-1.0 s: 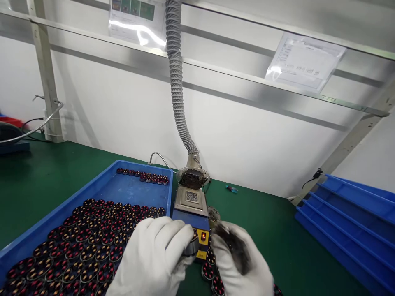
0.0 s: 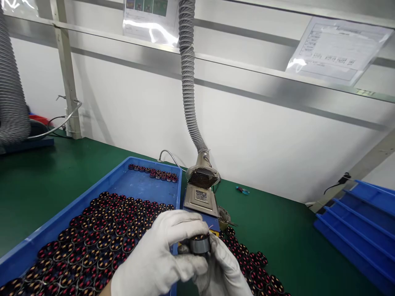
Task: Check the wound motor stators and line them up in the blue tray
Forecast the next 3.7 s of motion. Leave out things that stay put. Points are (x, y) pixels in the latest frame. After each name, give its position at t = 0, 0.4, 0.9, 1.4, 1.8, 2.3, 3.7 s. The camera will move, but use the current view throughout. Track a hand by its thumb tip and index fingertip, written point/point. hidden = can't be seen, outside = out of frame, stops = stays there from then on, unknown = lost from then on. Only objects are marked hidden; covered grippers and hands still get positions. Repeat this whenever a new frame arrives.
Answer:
wound motor stator with copper coils: (199, 243) (193, 242) (202, 238) (203, 244) (191, 248) (198, 248) (196, 242)
left hand: (198, 255)/(210, 232) (177, 218)/(184, 216) (177, 220)/(182, 205) (199, 274)/(205, 228) (189, 221)/(190, 232) (183, 232)/(187, 231) (182, 232)/(183, 216)
right hand: (211, 238)/(200, 229) (202, 238)/(190, 223) (214, 237)/(198, 222) (217, 235)/(198, 228) (205, 248)/(192, 230) (210, 248)/(196, 229) (192, 244)/(201, 248)

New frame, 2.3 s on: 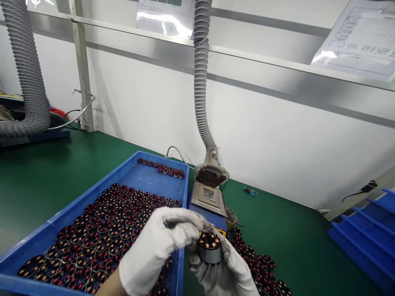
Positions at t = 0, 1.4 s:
left hand: (196, 229)/(199, 229) (194, 229)/(195, 213)
right hand: (223, 248)/(208, 227) (202, 241)/(213, 247)

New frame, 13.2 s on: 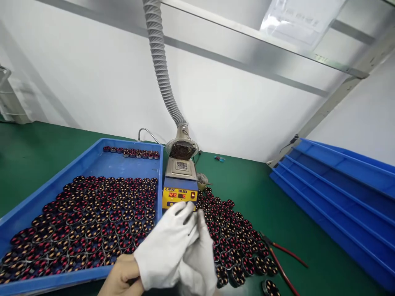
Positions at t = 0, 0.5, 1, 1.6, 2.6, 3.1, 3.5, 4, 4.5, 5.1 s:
wound motor stator with red coils: hidden hidden hidden (198, 218) (166, 274) (165, 259) (167, 256) (168, 267) (166, 258) (172, 255)
right hand: (198, 213)/(183, 212) (95, 278)/(97, 275) unknown

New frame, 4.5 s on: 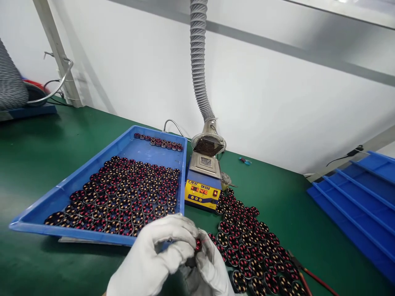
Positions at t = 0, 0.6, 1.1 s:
left hand: (185, 241)/(194, 248) (181, 242)/(187, 223) (182, 228)/(187, 231)
right hand: (200, 252)/(192, 233) (207, 246)/(191, 230) (210, 253)/(192, 238)

